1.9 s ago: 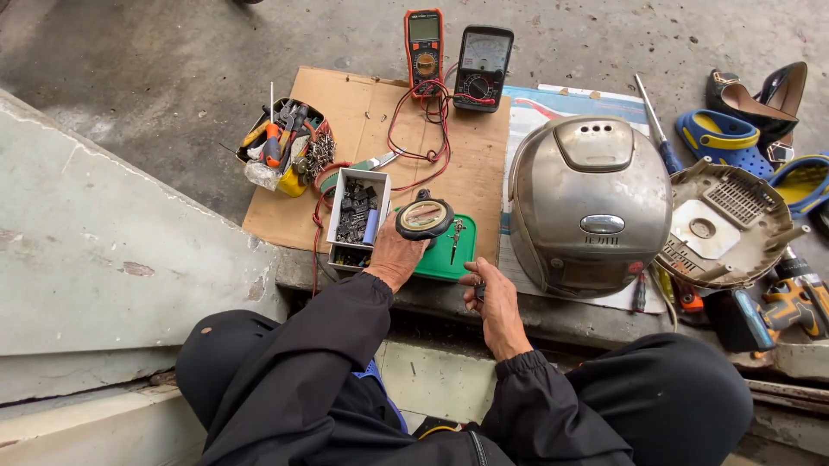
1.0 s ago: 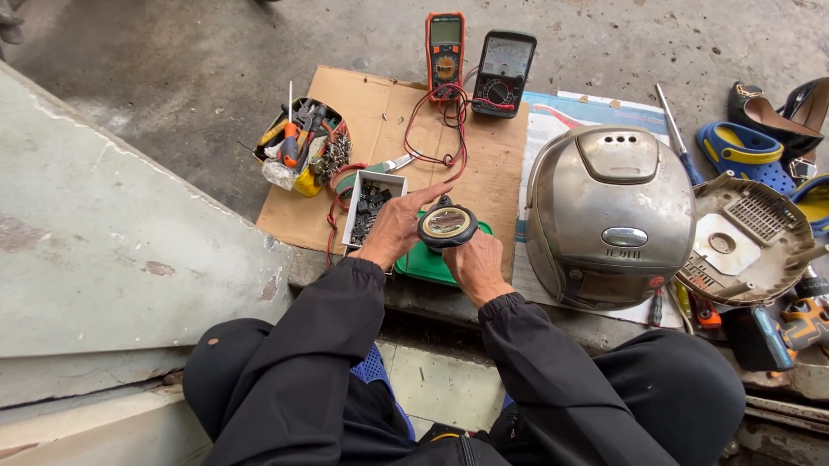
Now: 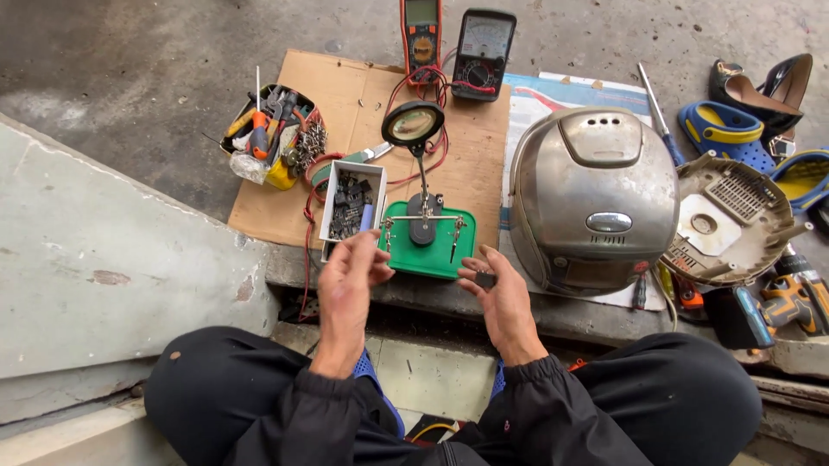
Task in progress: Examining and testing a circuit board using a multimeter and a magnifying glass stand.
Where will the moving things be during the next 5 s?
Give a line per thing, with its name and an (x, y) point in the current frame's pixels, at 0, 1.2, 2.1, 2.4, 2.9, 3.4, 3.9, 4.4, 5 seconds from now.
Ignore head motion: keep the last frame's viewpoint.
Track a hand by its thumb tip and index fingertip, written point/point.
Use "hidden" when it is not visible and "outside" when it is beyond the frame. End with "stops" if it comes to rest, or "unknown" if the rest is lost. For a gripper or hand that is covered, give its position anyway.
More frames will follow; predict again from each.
small black four-pin component: (484, 280) (452, 283) (445, 271) (446, 269) hidden hidden hidden hidden hidden
left hand: (372, 238)/(379, 235) (441, 286)/(446, 271) (437, 269)/(439, 256) (438, 260)/(441, 248) (420, 249)/(415, 213) (422, 255)/(421, 223) (421, 252)/(418, 220) (417, 254)/(412, 220) (549, 244)/(569, 212)
right hand: (491, 253)/(485, 247) (465, 280)/(465, 266) (466, 269)/(462, 273) (461, 227)/(455, 239) (451, 214)/(446, 233) (451, 204)/(447, 231) (447, 200)/(444, 238) (738, 322)/(703, 312) (623, 291)/(586, 273)

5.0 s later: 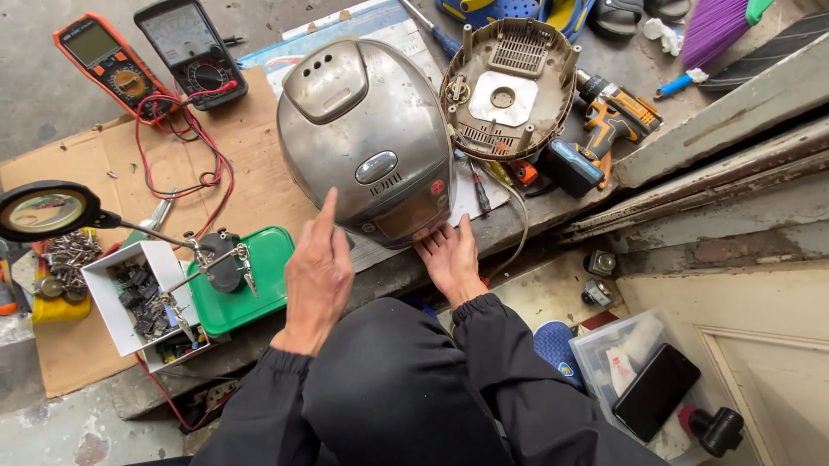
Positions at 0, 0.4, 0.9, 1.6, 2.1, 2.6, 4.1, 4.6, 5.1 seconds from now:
left hand: (336, 234)/(336, 191) (344, 234)/(345, 186) (346, 238)/(345, 188) (349, 240)/(345, 189) (349, 239)/(345, 187) (344, 239)/(336, 196) (244, 324)/(236, 304) stops
right hand: (471, 212)/(435, 214) (469, 211)/(433, 212) (468, 211)/(433, 212) (467, 210)/(432, 212) (468, 208)/(434, 211) (477, 202)/(448, 210) (237, 280)/(253, 293) (234, 285)/(248, 295) (230, 285)/(245, 294)

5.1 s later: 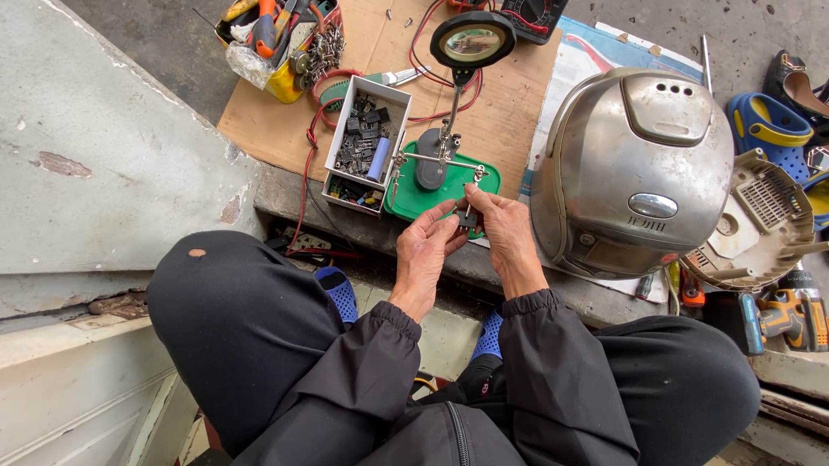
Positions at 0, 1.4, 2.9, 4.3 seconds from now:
left hand: (456, 219)/(452, 203) (412, 159)/(402, 151) (409, 163)/(397, 162) (394, 184)/(398, 184)
right hand: (467, 185)/(462, 200) (472, 191)/(462, 204) (492, 178)/(471, 185) (537, 187)/(509, 192)

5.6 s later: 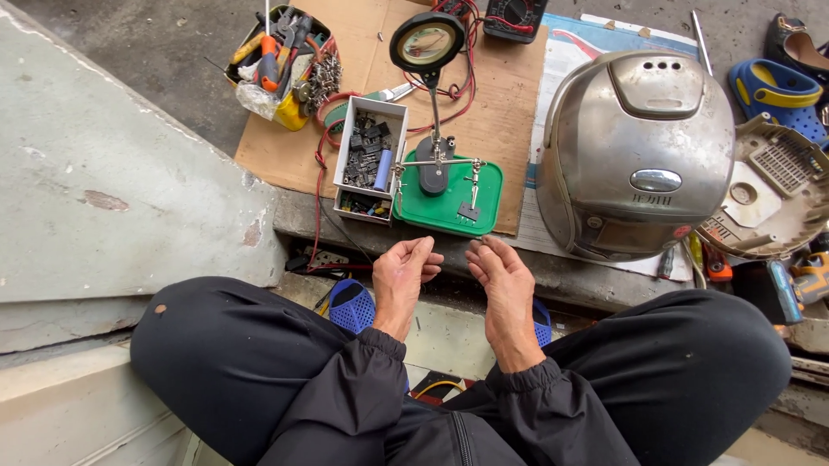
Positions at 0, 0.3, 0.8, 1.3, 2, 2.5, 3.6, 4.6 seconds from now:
left hand: (429, 243)/(430, 244) (451, 230)/(442, 208) (463, 229)/(456, 204) (483, 232)/(470, 199) (487, 232)/(467, 205) (430, 221)/(430, 219) (364, 186)/(405, 207) (210, 112)/(262, 121)
right hand: (484, 248)/(487, 235) (485, 249)/(489, 235) (485, 250)/(486, 239) (485, 249)/(486, 237) (485, 250)/(484, 238) (571, 239)/(534, 249) outside (504, 36)/(499, 44)

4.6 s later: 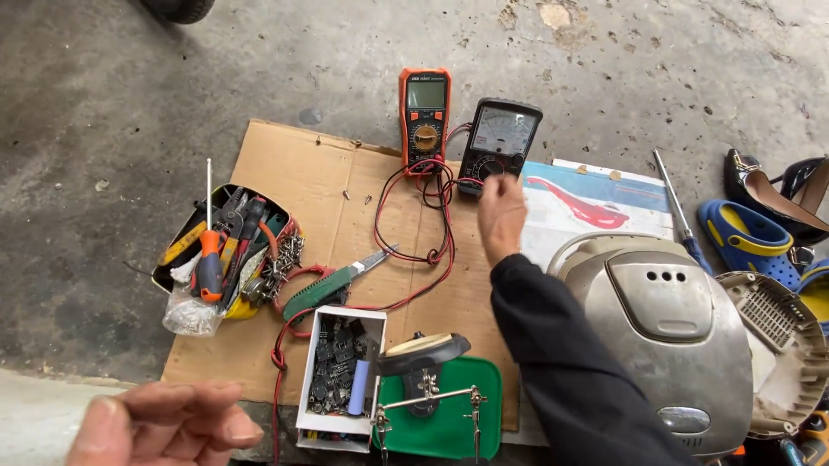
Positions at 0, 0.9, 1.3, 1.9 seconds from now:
black analog multimeter: (499, 148) (499, 148) (502, 144) (529, 128)
left hand: (98, 407)/(184, 399) (176, 390)/(271, 393) (175, 398)/(238, 400) (229, 377)/(279, 347)
right hand: (492, 183)/(485, 186) (482, 179)/(470, 186) (502, 157)/(524, 163) (536, 139)/(538, 137)

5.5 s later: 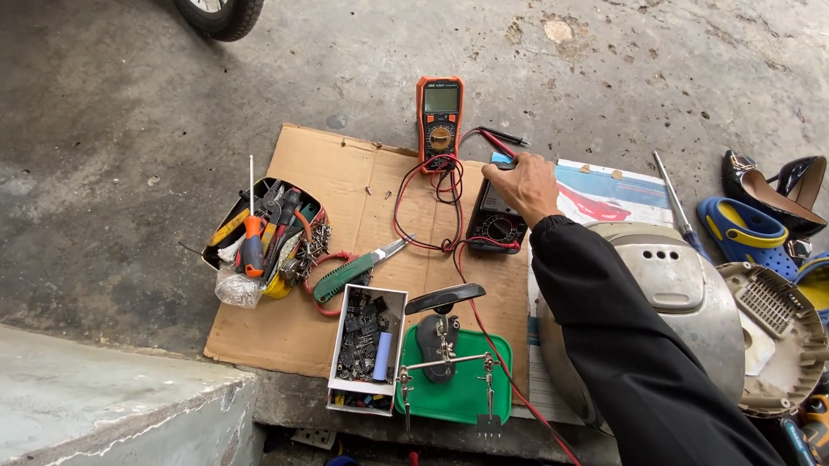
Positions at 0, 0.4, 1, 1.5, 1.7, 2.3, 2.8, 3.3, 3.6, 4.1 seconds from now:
red test probe: hidden outside outside outside outside outside outside outside (431, 447) hidden
right hand: (482, 171)/(508, 173) (627, 161)/(604, 146) outside outside outside outside outside outside/(520, 453) outside/(512, 465) outside/(480, 446)

